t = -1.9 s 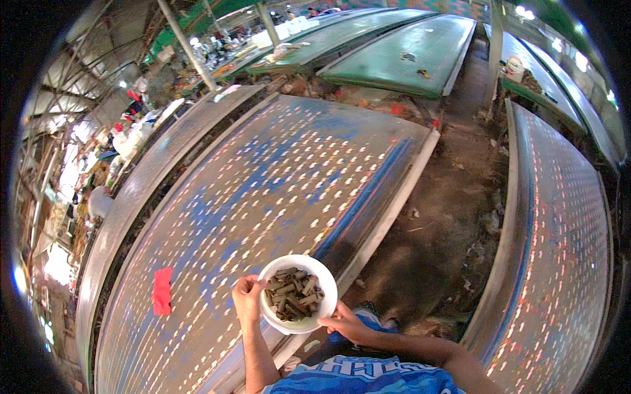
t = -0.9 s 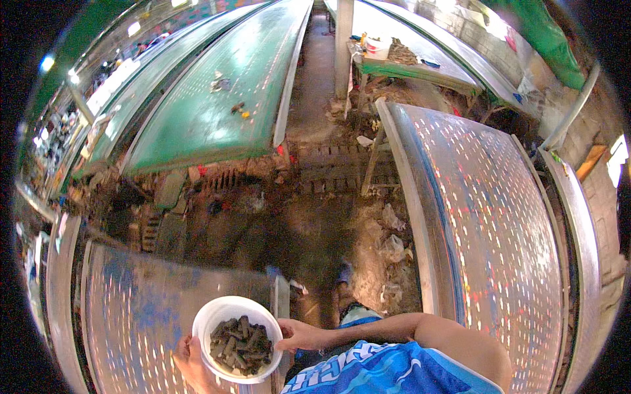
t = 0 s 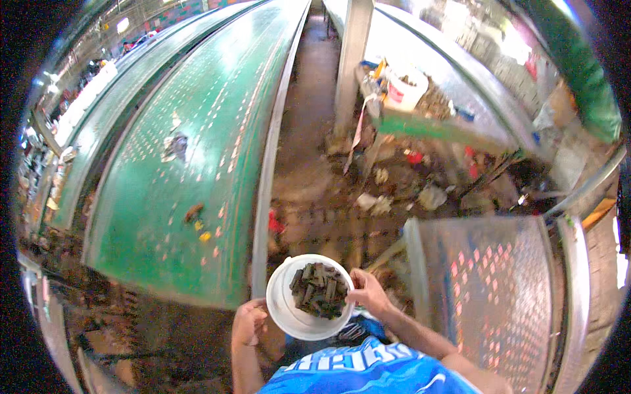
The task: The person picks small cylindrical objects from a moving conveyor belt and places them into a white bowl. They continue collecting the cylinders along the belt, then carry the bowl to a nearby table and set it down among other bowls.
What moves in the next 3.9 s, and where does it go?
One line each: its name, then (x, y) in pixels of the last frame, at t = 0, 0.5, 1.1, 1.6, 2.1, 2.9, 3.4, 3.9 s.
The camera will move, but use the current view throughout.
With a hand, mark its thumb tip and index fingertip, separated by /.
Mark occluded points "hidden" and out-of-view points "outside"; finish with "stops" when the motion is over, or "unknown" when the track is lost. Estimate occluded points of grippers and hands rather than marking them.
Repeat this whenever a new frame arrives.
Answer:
white plastic bowl of small dark cylinders: (311, 296) (381, 162) (424, 131) (453, 110) (484, 80) (483, 95) (474, 87) (469, 86)
left hand: (264, 313)/(269, 303) (338, 178)/(348, 187) (400, 140)/(394, 146) (439, 125)/(437, 132) (462, 84)/(460, 85) (445, 119)/(443, 121) (429, 135)/(423, 138) (403, 142)/(397, 146)
right hand: (345, 297)/(349, 290) (396, 199)/(398, 198) (425, 179)/(427, 180) (459, 159)/(460, 161) (484, 120)/(484, 122) (475, 123)/(475, 127) (474, 111)/(473, 117) (417, 174)/(419, 176)

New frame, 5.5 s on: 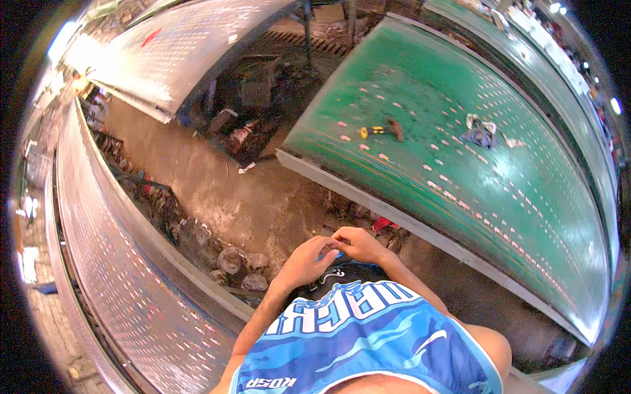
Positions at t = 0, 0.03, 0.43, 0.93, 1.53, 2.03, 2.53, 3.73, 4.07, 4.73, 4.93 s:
left hand: (337, 256)/(336, 246) (328, 253)/(327, 243) (237, 239)/(238, 235) (202, 171)/(204, 173) (242, 79)/(244, 81) (299, 10)/(298, 14) outside outside outside outside outside
right hand: (336, 245)/(336, 241) (326, 244)/(326, 241) (249, 214)/(251, 212) (208, 168)/(208, 169) (261, 71)/(265, 72) (313, 36)/(315, 40) (344, 4)/(343, 6) outside outside outside outside

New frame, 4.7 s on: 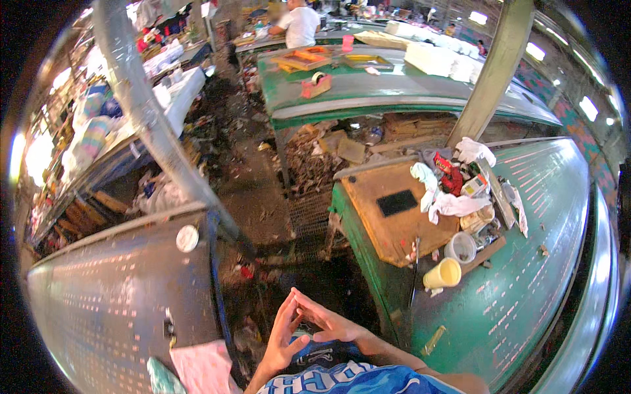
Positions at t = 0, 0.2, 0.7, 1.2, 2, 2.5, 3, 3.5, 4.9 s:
left hand: (310, 338)/(295, 297) (295, 279)/(289, 239) (248, 170)/(247, 151) (234, 117)/(238, 118) (183, 97)/(198, 89) (173, 96)/(185, 95) (187, 93)/(183, 87) (163, 106)/(164, 114) (153, 103)/(155, 106)
right hand: (314, 341)/(296, 294) (306, 274)/(290, 237) (258, 176)/(250, 154) (251, 120)/(242, 114) (237, 75)/(227, 78) (184, 83)/(183, 70) (172, 90)/(168, 96) (170, 85)/(171, 90) (159, 92)/(159, 97)

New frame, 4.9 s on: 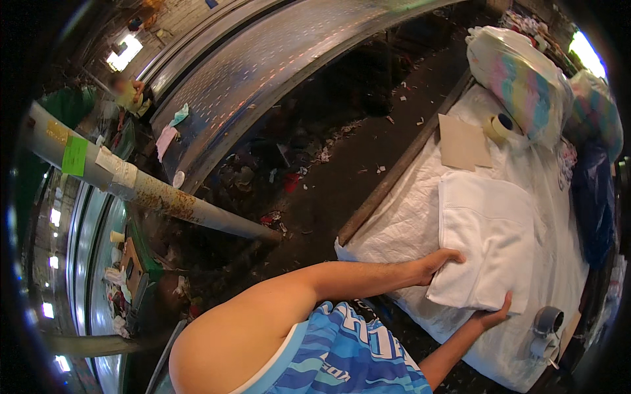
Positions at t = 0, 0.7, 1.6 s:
stack of folded white fabric: (483, 242) (370, 116) (238, 72)
left hand: (464, 259)/(471, 261) (311, 142)/(360, 136) (217, 75)/(224, 75)
right hand: (510, 293)/(511, 286) (434, 175)/(488, 185) (263, 30)/(261, 33)

